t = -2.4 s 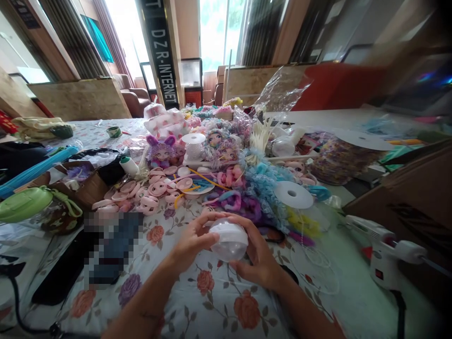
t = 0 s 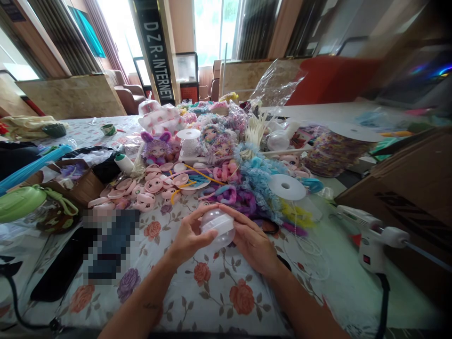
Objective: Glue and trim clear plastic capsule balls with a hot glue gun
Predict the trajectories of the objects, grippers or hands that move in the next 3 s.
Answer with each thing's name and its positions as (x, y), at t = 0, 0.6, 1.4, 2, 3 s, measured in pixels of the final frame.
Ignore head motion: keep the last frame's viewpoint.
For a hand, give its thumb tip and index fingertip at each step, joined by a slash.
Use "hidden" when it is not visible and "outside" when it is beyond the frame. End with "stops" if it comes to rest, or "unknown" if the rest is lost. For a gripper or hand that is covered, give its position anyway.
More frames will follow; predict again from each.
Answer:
clear plastic capsule ball with white band: (218, 229) (223, 223) (221, 224) (231, 224) (232, 224)
left hand: (219, 230)/(219, 207) (213, 217)/(217, 202) (221, 233)/(215, 207) (219, 230)/(220, 209) (222, 232)/(220, 211)
right hand: (234, 220)/(221, 206) (226, 230)/(230, 205) (227, 231)/(226, 205) (228, 228)/(235, 204) (227, 229)/(233, 205)

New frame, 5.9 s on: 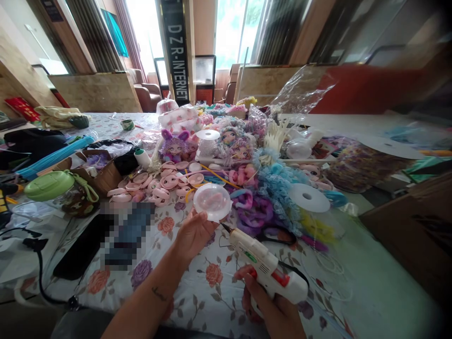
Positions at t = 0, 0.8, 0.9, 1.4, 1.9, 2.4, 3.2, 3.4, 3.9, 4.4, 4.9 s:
clear plastic capsule ball with white band: (213, 202) (217, 205) (217, 205) (216, 205) (216, 205) (216, 206) (216, 205) (215, 206) (216, 206) (211, 205) (235, 232)
white hot glue gun: (267, 269) (264, 266) (264, 266) (264, 268) (266, 268) (269, 270) (267, 269) (268, 272) (269, 272) (288, 275) (303, 216)
left hand: (208, 210)/(211, 192) (211, 213)/(214, 191) (211, 213)/(214, 191) (211, 212)/(215, 192) (210, 212)/(215, 193) (211, 213)/(214, 193) (210, 212)/(214, 192) (210, 212)/(213, 192) (210, 211)/(214, 192) (201, 198)/(207, 190) (226, 212)/(239, 222)
right hand: (242, 271)/(243, 280) (244, 268)/(242, 285) (244, 270)/(244, 288) (243, 270)/(244, 292) (246, 269)/(244, 287) (248, 271)/(246, 287) (247, 270)/(246, 287) (245, 274)/(245, 291) (248, 274)/(244, 288) (265, 275)/(260, 273) (263, 223)/(272, 215)

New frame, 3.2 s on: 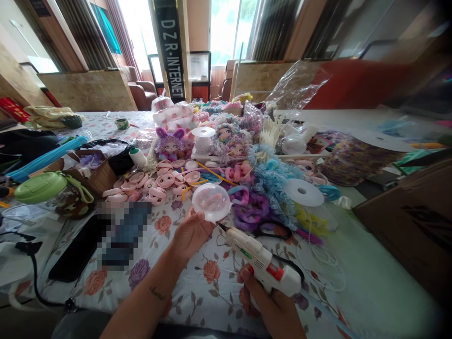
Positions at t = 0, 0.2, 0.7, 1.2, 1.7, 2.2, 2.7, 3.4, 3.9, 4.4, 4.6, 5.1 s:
clear plastic capsule ball with white band: (211, 202) (211, 203) (211, 203) (207, 202) (231, 229) (237, 233) (233, 228) stops
white hot glue gun: (262, 264) (263, 266) (263, 266) (283, 267) (295, 209) (273, 216) (271, 218) (276, 221) (274, 223) stops
left hand: (206, 210)/(209, 190) (205, 209)/(209, 189) (206, 208)/(209, 189) (196, 195)/(203, 188) (222, 209)/(235, 218) (225, 216)/(228, 215) (219, 211)/(222, 207) (228, 218)/(228, 205) (230, 224)/(225, 207) (221, 216)/(225, 204) (224, 218)/(225, 204) (229, 224)/(224, 204)
right hand: (243, 265)/(243, 282) (241, 269)/(242, 285) (244, 269)/(241, 283) (261, 269)/(256, 267) (258, 219)/(267, 211) (250, 217)/(253, 215) (247, 224)/(253, 218) (248, 224)/(255, 219) (246, 224)/(256, 229) (246, 223)/(254, 219) (247, 224)/(254, 225) (247, 225)/(253, 225)

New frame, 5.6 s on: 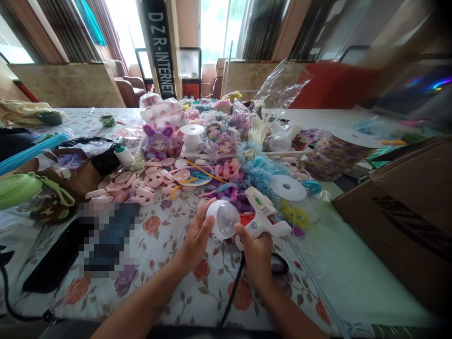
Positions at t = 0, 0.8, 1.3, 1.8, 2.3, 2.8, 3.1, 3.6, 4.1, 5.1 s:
clear plastic capsule ball with white band: (223, 219) (221, 223) (222, 222) (221, 220) (221, 220) (228, 218) (227, 219) (228, 219) (226, 219) (233, 219)
white hot glue gun: (263, 219) (260, 222) (263, 222) (258, 219) (259, 220) (273, 223) (272, 224) (273, 224) (271, 224) (268, 217)
left hand: (211, 213)/(215, 200) (214, 219)/(213, 203) (216, 220)/(215, 202) (216, 216)/(215, 201) (220, 221)/(217, 200) (228, 259)/(220, 195) (215, 217)/(220, 197) (209, 216)/(219, 197) (216, 219)/(218, 195) (219, 227)/(215, 212)
right hand: (234, 221)/(244, 214) (232, 222)/(240, 224) (234, 223)/(242, 221) (233, 220)/(239, 222) (232, 221)/(238, 223) (239, 222)/(249, 218) (236, 224)/(247, 220) (236, 223)/(248, 219) (236, 223)/(249, 218) (231, 235)/(238, 225)

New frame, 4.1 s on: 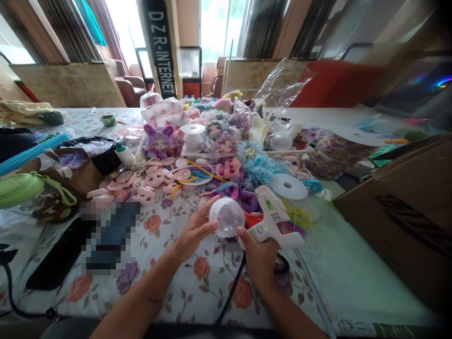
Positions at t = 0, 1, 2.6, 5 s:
clear plastic capsule ball with white band: (227, 218) (234, 218) (257, 208) (243, 217)
white hot glue gun: (272, 223) (269, 216) (291, 215) (285, 228)
left hand: (216, 218)/(218, 194) (220, 226)/(215, 211) (172, 272)/(166, 285) (224, 217)/(226, 208)
right hand: (236, 222)/(249, 217) (231, 233)/(238, 223) (258, 218)/(267, 207) (236, 233)/(259, 247)

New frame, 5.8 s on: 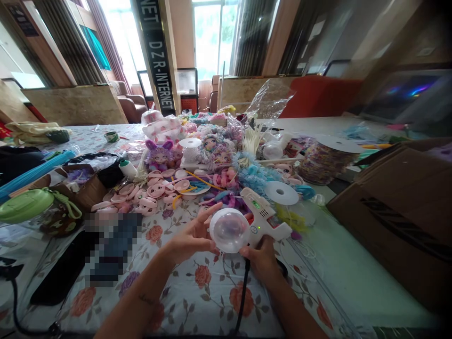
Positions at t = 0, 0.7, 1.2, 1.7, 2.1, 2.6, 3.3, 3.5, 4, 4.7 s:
clear plastic capsule ball with white band: (230, 231) (199, 203) (199, 203) (200, 205) (201, 205) (201, 205) (202, 206) (202, 206) (202, 206) (196, 204)
white hot glue gun: (262, 219) (278, 241) (250, 266) (249, 265) (248, 265) (246, 264) (246, 265) (246, 265) (247, 265) (273, 257)
left hand: (217, 247)/(221, 204) (199, 220)/(187, 187) (200, 221)/(185, 188) (202, 223)/(187, 189) (202, 223)/(188, 189) (203, 223)/(189, 188) (204, 224)/(190, 189) (204, 224)/(189, 189) (204, 224)/(190, 189) (198, 219)/(184, 188)
right hand: (235, 244)/(244, 229) (255, 249)/(249, 245) (230, 273)/(224, 267) unknown

